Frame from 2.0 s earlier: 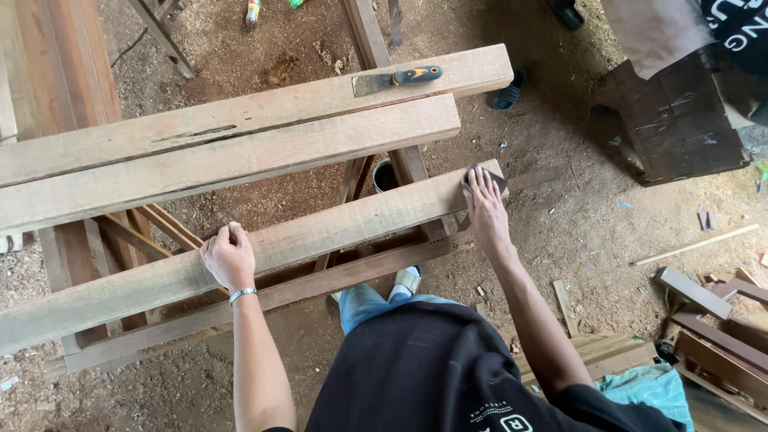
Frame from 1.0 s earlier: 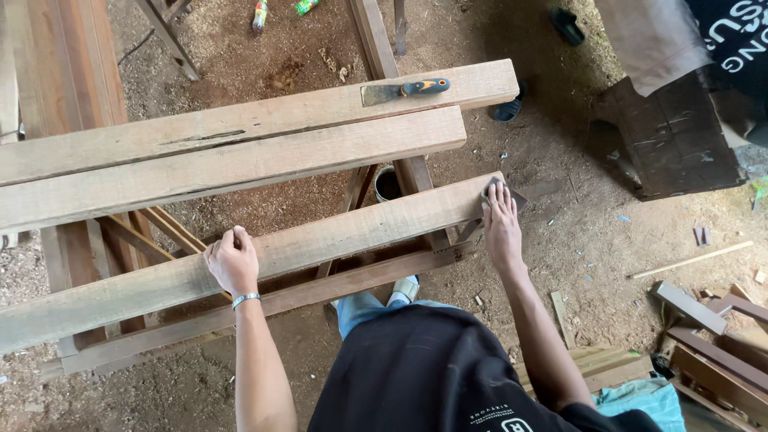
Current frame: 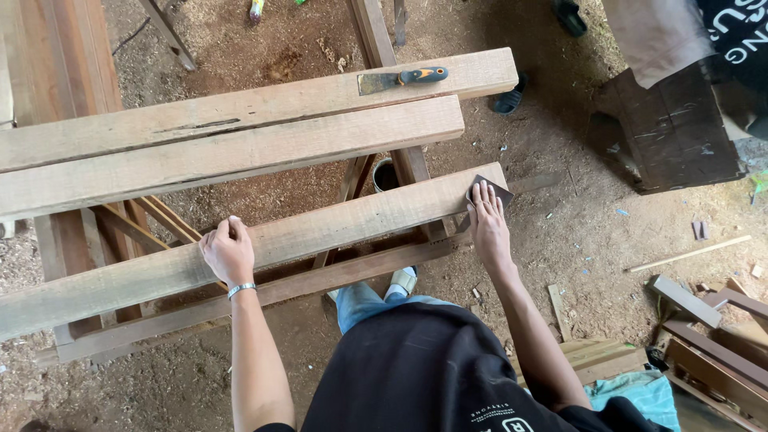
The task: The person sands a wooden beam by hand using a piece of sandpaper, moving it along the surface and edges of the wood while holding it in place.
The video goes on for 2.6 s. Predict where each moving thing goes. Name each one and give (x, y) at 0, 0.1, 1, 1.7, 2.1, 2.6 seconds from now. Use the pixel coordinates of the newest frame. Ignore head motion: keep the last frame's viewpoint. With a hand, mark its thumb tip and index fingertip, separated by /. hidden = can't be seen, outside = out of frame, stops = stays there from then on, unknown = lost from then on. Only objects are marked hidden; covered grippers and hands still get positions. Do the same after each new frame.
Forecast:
dark piece of sandpaper: (488, 193) (491, 186) (493, 179) (475, 212) (474, 192) (482, 206)
right hand: (472, 202)/(479, 182) (472, 193)/(480, 173) (474, 185)/(482, 165) (457, 216)/(467, 199) (457, 195)/(472, 184) (463, 197)/(473, 192)

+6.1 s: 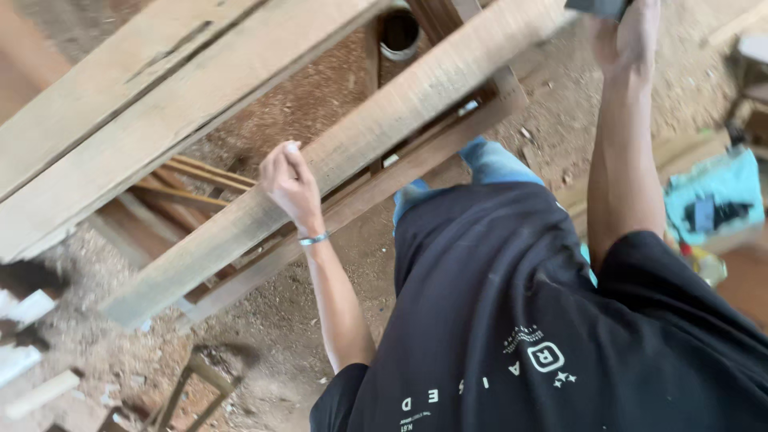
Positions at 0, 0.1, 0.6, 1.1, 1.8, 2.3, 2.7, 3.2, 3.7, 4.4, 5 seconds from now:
dark piece of sandpaper: hidden (574, 0) (479, 77) (464, 98) (474, 90) (459, 89) (453, 90) (452, 89) (491, 66) (426, 105) (361, 133)
left hand: (295, 146)/(302, 146) (336, 145)/(333, 139) (480, 101)/(469, 69) (467, 100)/(443, 103) (495, 112)/(487, 72) (480, 100)/(466, 72) (478, 94)/(454, 76) (482, 80)/(456, 66) (520, 76)/(513, 44) (450, 109)/(439, 86) (391, 124)/(377, 111)

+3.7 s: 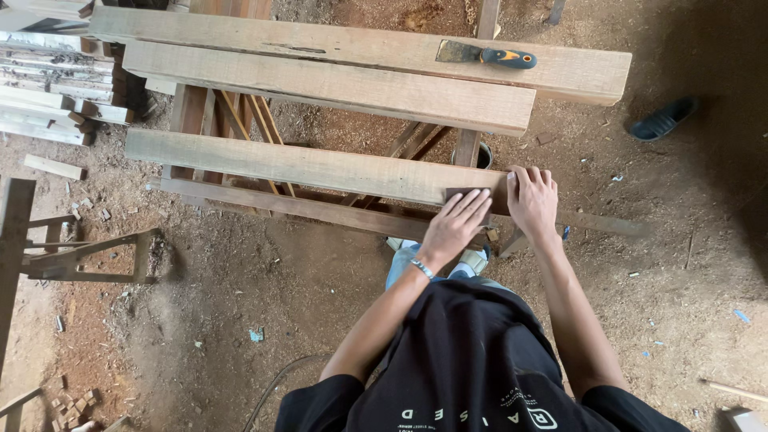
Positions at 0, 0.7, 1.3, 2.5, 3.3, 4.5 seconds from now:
dark piece of sandpaper: (466, 200) (407, 186) (365, 170) (409, 184) (410, 163) (391, 172)
left hand: (483, 225)/(488, 199) (421, 203)/(424, 182) (389, 182)/(386, 167) (412, 189)/(412, 170) (417, 176)/(416, 156) (407, 180)/(402, 162)
right hand: (512, 174)/(513, 168) (514, 174)/(517, 168) (519, 175)/(516, 169) (526, 173)/(525, 170) stops

